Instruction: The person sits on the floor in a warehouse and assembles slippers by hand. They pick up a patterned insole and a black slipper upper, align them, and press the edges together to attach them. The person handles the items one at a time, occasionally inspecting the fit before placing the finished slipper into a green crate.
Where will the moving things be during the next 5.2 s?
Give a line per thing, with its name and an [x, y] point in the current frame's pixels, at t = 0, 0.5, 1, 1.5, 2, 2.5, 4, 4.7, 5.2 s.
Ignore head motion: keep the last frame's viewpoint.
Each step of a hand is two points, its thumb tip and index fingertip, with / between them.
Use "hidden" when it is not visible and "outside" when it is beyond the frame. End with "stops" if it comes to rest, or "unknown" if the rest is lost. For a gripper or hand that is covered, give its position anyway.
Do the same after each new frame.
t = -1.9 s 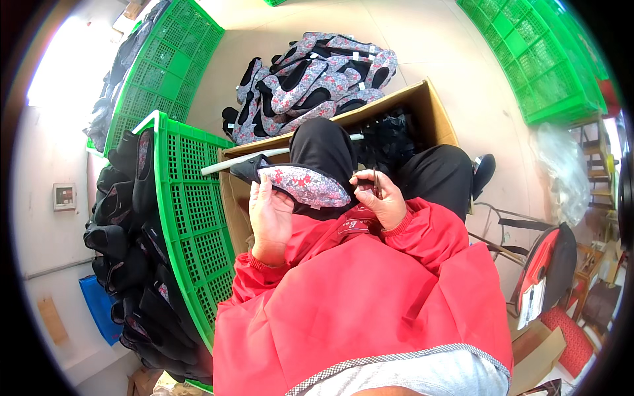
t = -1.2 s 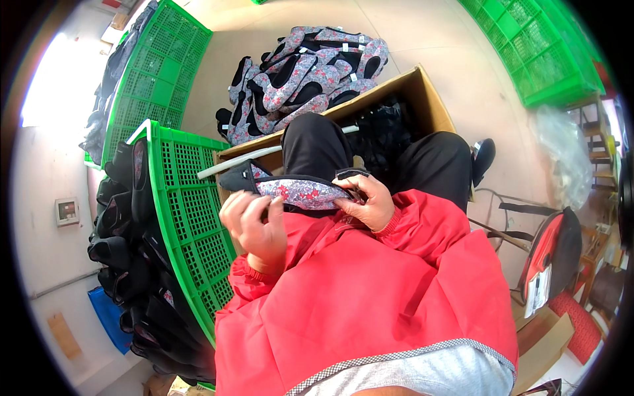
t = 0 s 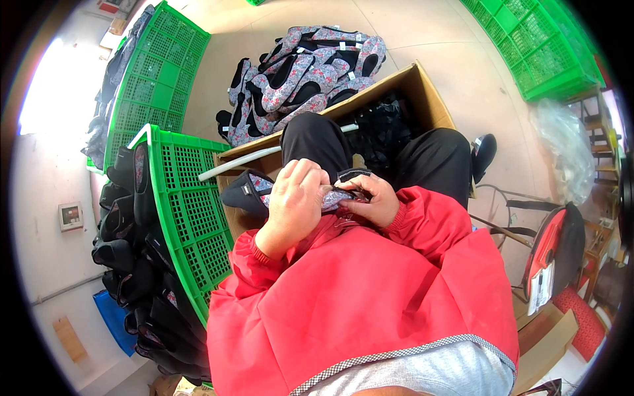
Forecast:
black slipper with floral lining: [263, 193] [273, 194] [280, 187] [284, 183] [310, 155] [358, 179] hidden hidden hidden
small thread snips: [350, 175] [356, 174] [355, 185] [364, 189] hidden hidden hidden hidden hidden
left hand: [327, 186]/[325, 184] [330, 181]/[326, 179] [341, 178]/[337, 175] [345, 163]/[340, 163] [390, 146]/[399, 130] [302, 336]/[295, 330] [393, 330]/[394, 330] [393, 331]/[393, 330] [384, 333]/[384, 332]
right hand: [344, 206]/[343, 187] [363, 179]/[356, 166] [358, 198]/[351, 184] [354, 215]/[351, 184] [381, 172]/[372, 160] [369, 175]/[350, 173] [344, 195]/[348, 190] [351, 188]/[356, 184] [356, 182]/[359, 182]

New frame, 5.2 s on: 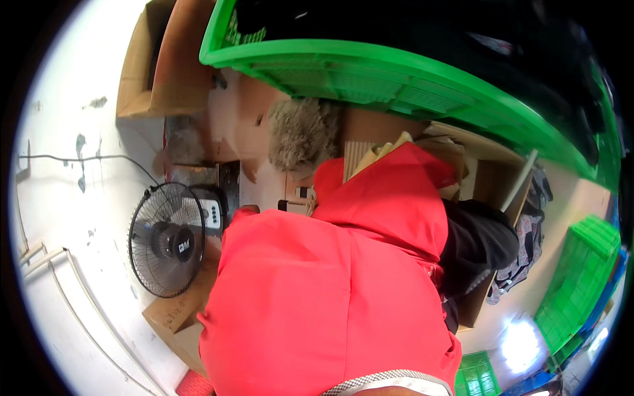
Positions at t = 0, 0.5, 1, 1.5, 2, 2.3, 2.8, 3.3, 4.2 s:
black slipper with floral lining: hidden [441, 257] [469, 334] [462, 330] [473, 310] [474, 302] [479, 294] [478, 282] [485, 287]
small thread snips: hidden hidden [443, 361] [453, 347] [468, 315] [474, 303] [486, 292] [495, 287] [490, 288]
left hand: [263, 202]/[262, 200] [453, 157]/[459, 152] [471, 332]/[470, 330] [465, 325]/[464, 324] [478, 300]/[475, 302] [483, 285]/[482, 280] [486, 285]/[494, 284] [486, 272]/[481, 271] [479, 278]/[490, 281]
right hand: [446, 262]/[439, 254] [446, 294]/[450, 275] [451, 353]/[456, 349] [451, 339]/[457, 340] [459, 308]/[470, 309] [469, 298]/[475, 295] [484, 286]/[483, 283] [493, 278]/[489, 272] [493, 284]/[490, 279]

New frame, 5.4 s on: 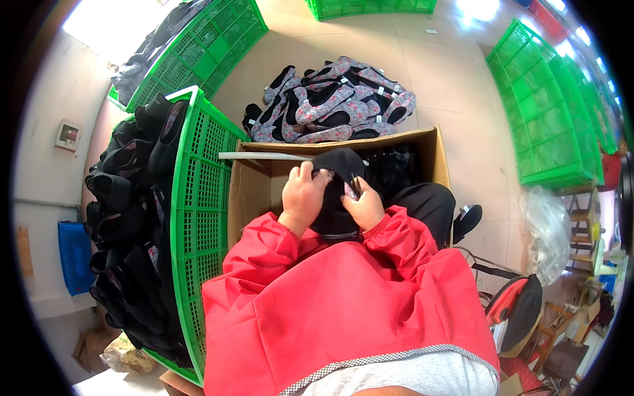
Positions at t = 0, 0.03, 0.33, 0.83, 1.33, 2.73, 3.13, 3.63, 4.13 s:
black slipper with floral lining: [334, 200] [333, 200] [327, 188] [332, 188] [329, 197] [350, 193] [350, 197] [63, 219] [99, 253]
small thread snips: [356, 185] [353, 187] [344, 183] [363, 187] [361, 198] hidden hidden [394, 205] [394, 207]
left hand: [328, 182]/[326, 175] [325, 176]/[322, 172] [313, 162]/[311, 151] [315, 179]/[315, 169] [296, 152]/[312, 136] [311, 180]/[310, 164] [308, 204]/[311, 191] [81, 231]/[72, 228] [102, 245]/[103, 245]
right hand: [342, 197]/[347, 189] [341, 198]/[346, 192] [334, 194]/[339, 187] [345, 202]/[352, 195] [346, 215]/[338, 195] [402, 189]/[390, 186] [402, 189]/[392, 190] [394, 191]/[390, 191] [394, 193]/[391, 191]

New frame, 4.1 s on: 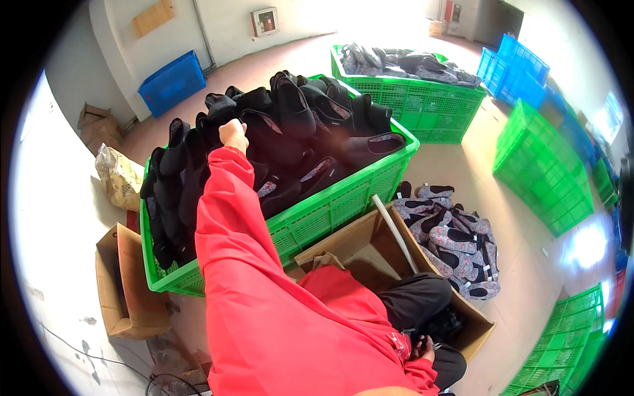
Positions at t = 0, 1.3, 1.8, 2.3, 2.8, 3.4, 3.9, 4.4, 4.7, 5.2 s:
black slipper with floral lining: [455, 238] [455, 238] [451, 247] [455, 283] [416, 321] [424, 326] [419, 325] [419, 326] [419, 328] [415, 332]
small thread snips: [420, 346] [425, 345] [425, 345] [433, 345] [438, 341] [445, 328] [456, 330] [453, 331] stops
left hand: [234, 119]/[231, 118] [442, 248]/[450, 235] [433, 254]/[433, 252] [441, 288]/[437, 281] [395, 331]/[393, 325] [423, 334]/[430, 331] [443, 322]/[444, 317] [442, 319]/[447, 313] [443, 325]/[443, 319] [437, 329]/[435, 322]
right hand: [431, 338]/[429, 335] [417, 340]/[417, 336] [418, 340]/[418, 336] [427, 339]/[429, 334] [429, 334]/[436, 326] [439, 323]/[440, 318] [451, 323]/[446, 321] [447, 321]/[445, 321] [449, 323]/[447, 322] [446, 326]/[444, 327]

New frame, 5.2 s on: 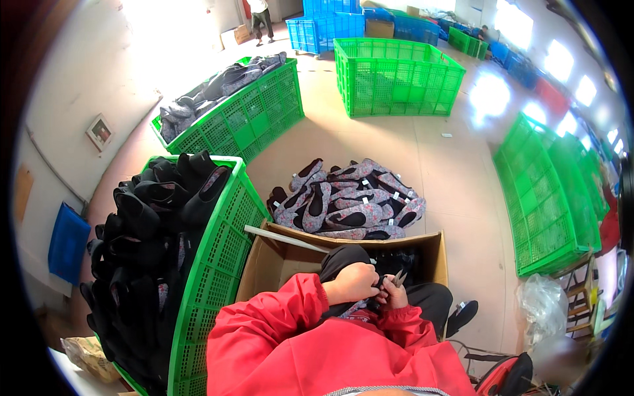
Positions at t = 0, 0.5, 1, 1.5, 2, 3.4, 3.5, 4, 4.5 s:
small thread snips: [398, 280] [425, 273] [402, 283] [399, 285] [398, 284] stops
right hand: [386, 280]/[385, 281] [418, 271]/[418, 269] [390, 285]/[386, 282] [387, 287]/[383, 285] [385, 289]/[381, 285] [383, 289]/[379, 285] [383, 288]/[378, 285] [382, 289]/[378, 286] [382, 290]/[380, 291]

